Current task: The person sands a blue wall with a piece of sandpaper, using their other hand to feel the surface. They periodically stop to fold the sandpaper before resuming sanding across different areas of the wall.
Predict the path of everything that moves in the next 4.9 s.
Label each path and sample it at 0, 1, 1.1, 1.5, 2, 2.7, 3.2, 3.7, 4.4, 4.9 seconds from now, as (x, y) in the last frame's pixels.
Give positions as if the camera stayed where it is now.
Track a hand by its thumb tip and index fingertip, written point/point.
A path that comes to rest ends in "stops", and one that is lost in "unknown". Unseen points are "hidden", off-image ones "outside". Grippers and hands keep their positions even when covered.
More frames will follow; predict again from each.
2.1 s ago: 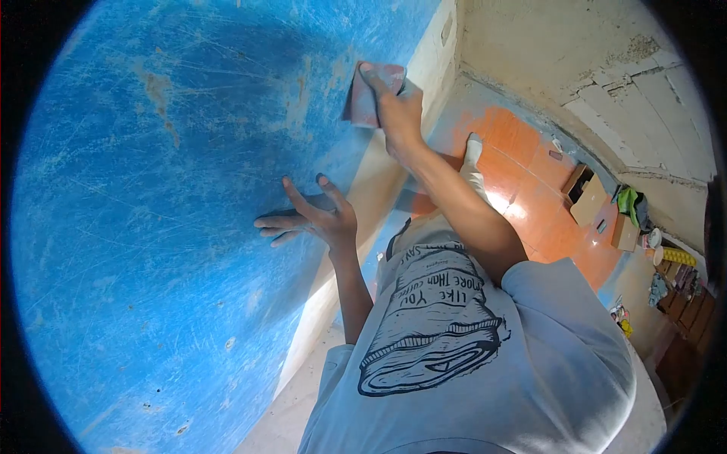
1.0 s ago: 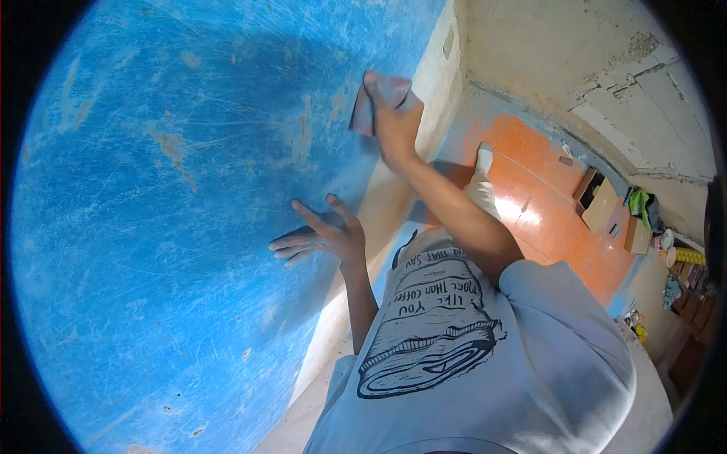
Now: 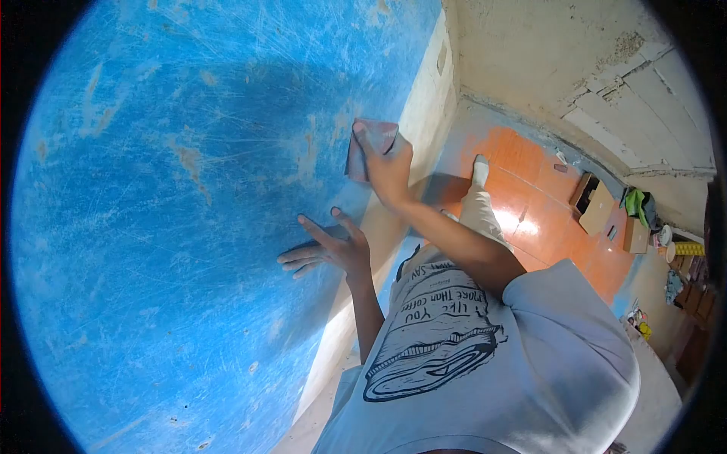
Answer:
folded reddish sandpaper: (370, 149) (380, 117) (373, 134) (372, 136) (375, 125) (371, 142) (381, 107) (374, 139) (381, 114) (371, 148)
right hand: (360, 120)/(366, 124) (367, 105)/(371, 112) (364, 107)/(368, 114) (362, 112)/(366, 117) (368, 102)/(370, 102) (361, 122)/(364, 120) (371, 91)/(374, 98) (362, 117)/(366, 122) (366, 104)/(372, 110) (360, 126)/(362, 122)

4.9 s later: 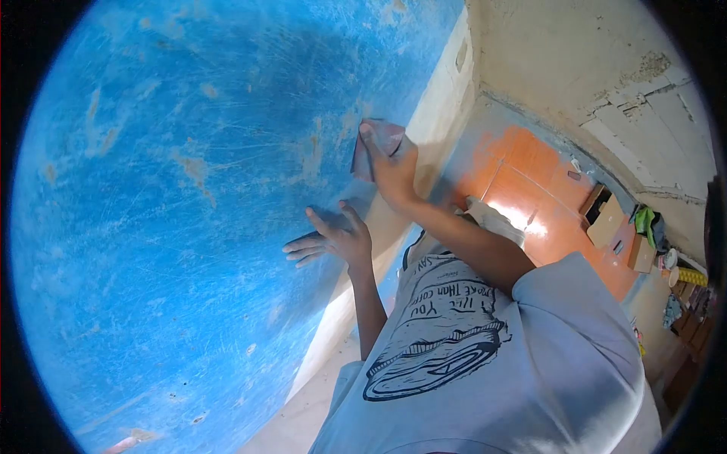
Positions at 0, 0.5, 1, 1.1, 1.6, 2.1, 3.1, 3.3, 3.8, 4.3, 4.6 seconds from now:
folded reddish sandpaper: (377, 149) (386, 127) (385, 129) (380, 141) (387, 123) (378, 142) (382, 126) (380, 135) (377, 150) (383, 117) (386, 113)
right hand: (368, 126)/(370, 121) (373, 111)/(375, 112) (370, 113)/(371, 115) (366, 125)/(368, 123) (376, 101)/(374, 107) (369, 124)/(368, 122) (372, 111)/(372, 118) (368, 118)/(371, 127) (364, 126)/(368, 131) (373, 100)/(373, 108) (375, 104)/(375, 109)

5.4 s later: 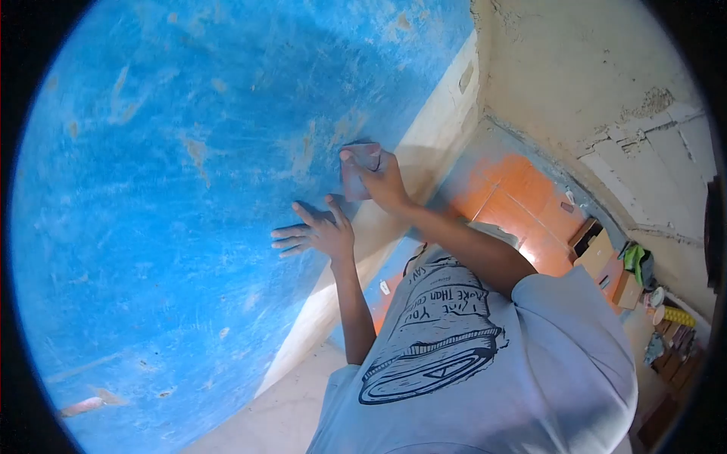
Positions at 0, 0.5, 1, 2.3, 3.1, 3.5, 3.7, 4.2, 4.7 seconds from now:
folded reddish sandpaper: (360, 170) (420, 213) (415, 220) (402, 217) (415, 213) (411, 211) (426, 147) (379, 153) (370, 155)
left hand: (331, 197)/(287, 202) (387, 222)/(358, 192) (396, 229)/(379, 220) (389, 218)/(380, 204) (413, 221)/(410, 202) (406, 217)/(400, 208) (360, 218)/(345, 205) (314, 210)/(269, 208) (317, 205)/(271, 208)
right hand: (347, 155)/(349, 152) (414, 171)/(401, 209) (411, 181)/(393, 201) (417, 224)/(410, 206) (422, 203)/(418, 182) (415, 201)/(410, 188) (429, 133)/(434, 122) (364, 136)/(385, 129) (356, 136)/(369, 132)

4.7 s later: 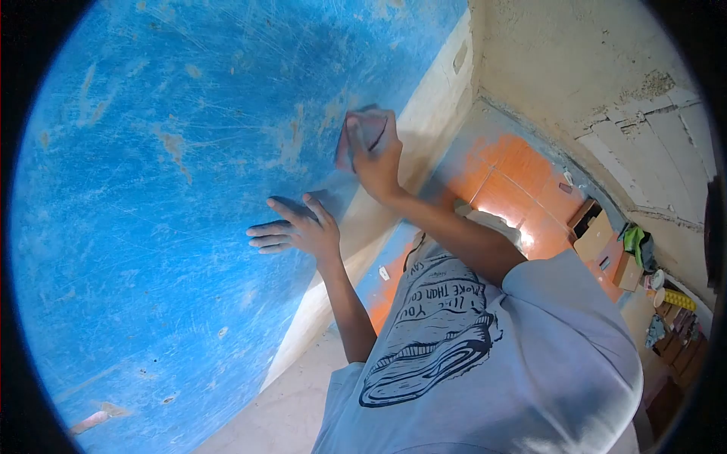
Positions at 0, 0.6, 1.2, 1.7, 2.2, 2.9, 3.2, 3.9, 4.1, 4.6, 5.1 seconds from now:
folded reddish sandpaper: (363, 138) (368, 132) (368, 129) (362, 142) (371, 123) (370, 132) (369, 129) (374, 113) (370, 127) (365, 133) (372, 119)
right hand: (349, 119)/(362, 114) (357, 111)/(368, 108) (359, 103)/(371, 102) (351, 119)/(365, 113) (360, 100)/(375, 96) (355, 117)/(364, 111) (355, 116)/(368, 110) (361, 102)/(373, 99) (358, 102)/(371, 100) (354, 113)/(367, 109) (362, 102)/(375, 100)

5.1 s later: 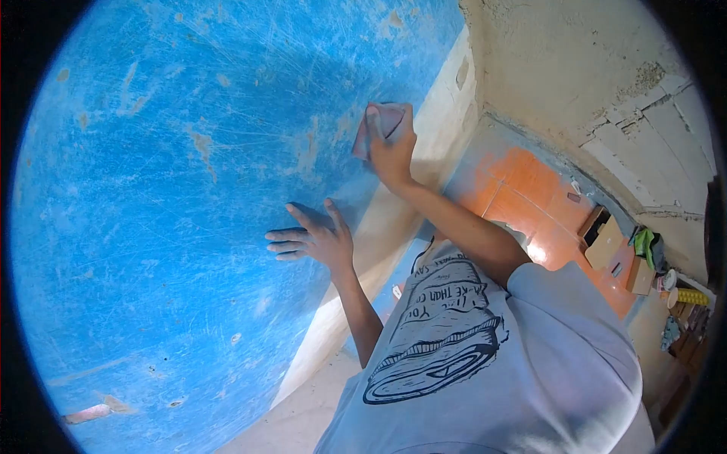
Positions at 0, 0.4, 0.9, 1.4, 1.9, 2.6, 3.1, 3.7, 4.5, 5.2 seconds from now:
folded reddish sandpaper: (381, 132) (371, 153) (376, 123) (367, 143) (366, 139) (366, 146) (370, 127) (366, 131) (371, 122) (373, 103)
right hand: (371, 116)/(383, 114) (364, 130)/(376, 126) (363, 114)/(375, 109) (353, 120)/(369, 114) (353, 114)/(366, 109) (351, 125)/(365, 121) (356, 109)/(370, 107) (354, 106)/(367, 103) (357, 99)/(372, 94) (360, 89)/(372, 88)

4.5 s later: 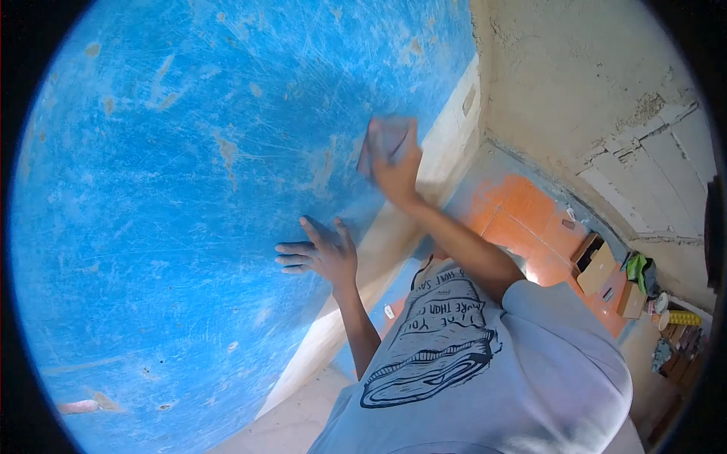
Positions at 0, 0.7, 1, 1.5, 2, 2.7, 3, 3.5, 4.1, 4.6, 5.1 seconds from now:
folded reddish sandpaper: (386, 145) (390, 128) (390, 134) (381, 154) (394, 120) (395, 132) (395, 216) (458, 302) (465, 333) (459, 335) (448, 338)
right hand: (375, 122)/(389, 118) (380, 113)/(390, 113) (380, 117)/(389, 117) (373, 131)/(384, 128) (386, 99)/(399, 95) (379, 122)/(395, 115) (385, 212)/(383, 198) (451, 298)/(448, 279) (467, 332)/(462, 314) (455, 338)/(451, 323) (447, 345)/(440, 332)

